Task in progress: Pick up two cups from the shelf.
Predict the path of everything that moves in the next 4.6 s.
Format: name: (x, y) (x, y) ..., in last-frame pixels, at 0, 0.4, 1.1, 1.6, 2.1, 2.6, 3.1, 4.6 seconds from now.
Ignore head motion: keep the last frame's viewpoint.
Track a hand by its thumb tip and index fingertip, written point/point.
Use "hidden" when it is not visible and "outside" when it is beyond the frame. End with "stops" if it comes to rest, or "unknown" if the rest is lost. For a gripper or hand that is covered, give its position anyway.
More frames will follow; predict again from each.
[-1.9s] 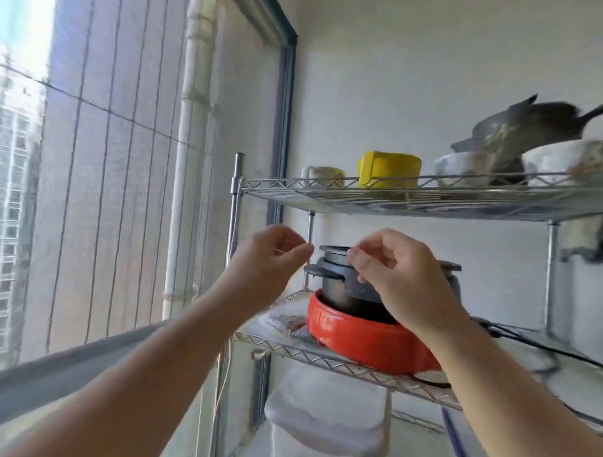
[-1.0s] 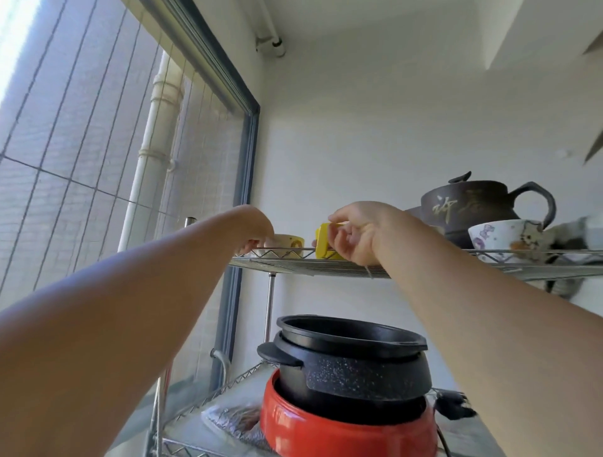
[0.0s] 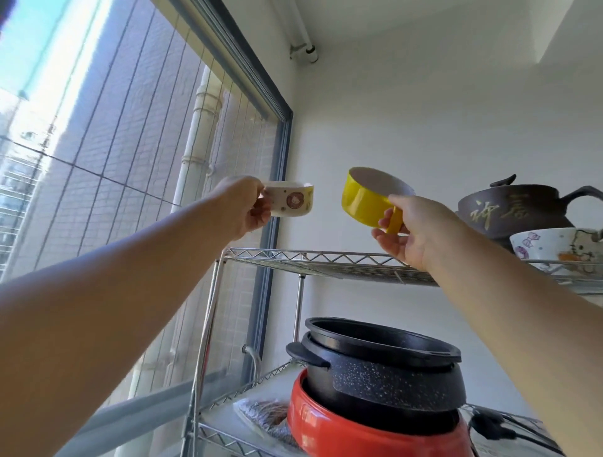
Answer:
small white mug with donut print: (287, 199) (216, 303) outside hidden hidden hidden hidden hidden
yellow cartoon mug: (376, 199) (362, 313) outside hidden hidden hidden hidden hidden
left hand: (261, 196)/(267, 197) (173, 303)/(170, 317) unknown
right hand: (386, 197)/(384, 213) (421, 304)/(416, 339) unknown

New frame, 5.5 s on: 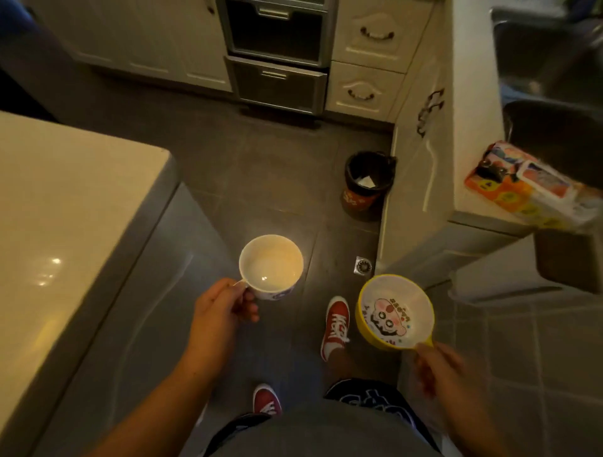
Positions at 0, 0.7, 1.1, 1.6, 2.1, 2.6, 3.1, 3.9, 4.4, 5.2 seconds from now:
small white mug with donut print: (271, 267) (272, 144) (233, 90) (214, 16) (158, 1) outside outside outside outside outside
yellow cartoon mug: (395, 312) (347, 147) (315, 101) (298, 59) (212, 15) (176, 3) outside outside outside outside
left hand: (240, 286)/(250, 299) (252, 151)/(265, 156) (218, 101)/(228, 93) (203, 20)/(209, 16) (149, 9)/outside outside outside outside outside outside
right hand: (415, 343)/(413, 367) (368, 135)/(371, 144) (325, 75)/(330, 84) (303, 27)/(307, 31) outside outside outside outside outside outside

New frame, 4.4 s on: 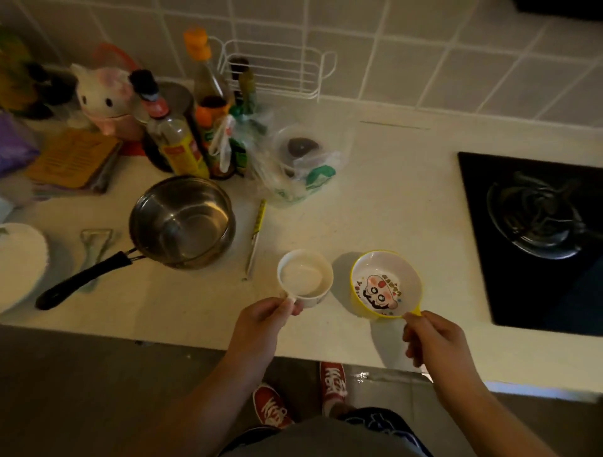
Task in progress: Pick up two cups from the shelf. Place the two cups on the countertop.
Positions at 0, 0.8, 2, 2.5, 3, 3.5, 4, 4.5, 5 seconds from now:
small white mug with donut print: (304, 278) (344, 222) (344, 219) (344, 219) (344, 219) (344, 219) hidden hidden hidden
yellow cartoon mug: (385, 285) (413, 239) (409, 227) (406, 225) (397, 221) (397, 221) (397, 221) hidden hidden
left hand: (290, 299)/(304, 307) (345, 240)/(351, 241) (389, 305)/(377, 281) (389, 317)/(381, 273) (373, 344)/(365, 327) (325, 432)/(317, 437) outside outside outside
right hand: (406, 316)/(406, 342) (441, 252)/(431, 269) (430, 241)/(421, 257) (426, 241)/(414, 252) (440, 309)/(433, 312) outside outside outside outside

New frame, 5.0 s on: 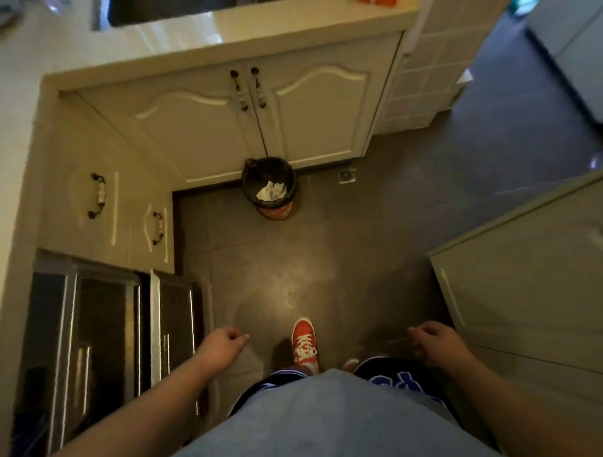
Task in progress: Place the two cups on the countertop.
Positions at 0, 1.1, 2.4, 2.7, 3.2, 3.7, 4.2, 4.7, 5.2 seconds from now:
left hand: (248, 337)/(245, 348) (349, 123)/(341, 129) (525, 30)/(522, 32) (562, 10)/(552, 17) outside outside outside outside outside
right hand: (410, 331)/(412, 342) (471, 129)/(469, 138) outside outside outside outside outside outside outside

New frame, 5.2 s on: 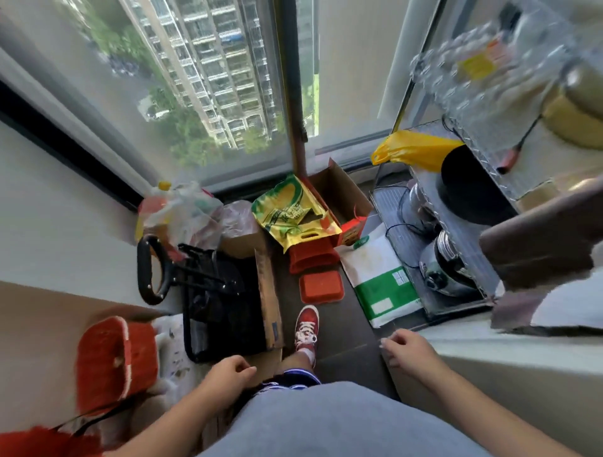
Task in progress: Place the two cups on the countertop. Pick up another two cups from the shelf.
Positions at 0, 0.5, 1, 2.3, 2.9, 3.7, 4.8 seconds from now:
left hand: (255, 370)/(251, 378) (356, 166)/(356, 170) outside unknown
right hand: (381, 341)/(388, 353) (414, 165)/(412, 169) outside unknown

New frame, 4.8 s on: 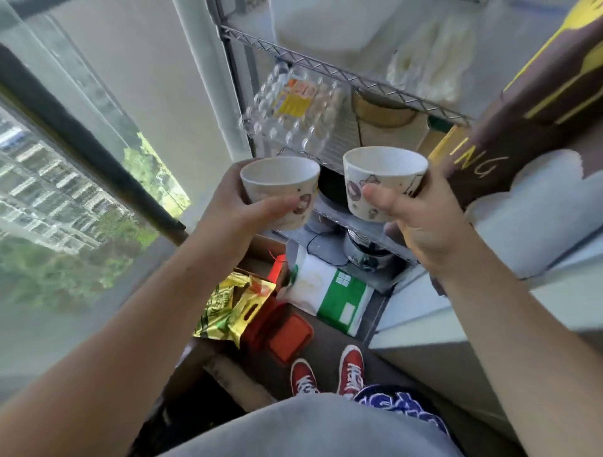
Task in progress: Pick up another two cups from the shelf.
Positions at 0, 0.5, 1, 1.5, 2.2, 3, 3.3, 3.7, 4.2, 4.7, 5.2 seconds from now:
white patterned handleless cup: (281, 190) (360, 300) outside outside hidden hidden hidden hidden hidden hidden hidden
white Hello Kitty handleless cup: (383, 182) (463, 331) outside outside hidden hidden hidden hidden hidden hidden hidden
left hand: (299, 204)/(275, 168) (380, 322)/(351, 268) outside outside unknown
right hand: (358, 197)/(374, 163) (449, 358)/(456, 300) outside outside unknown

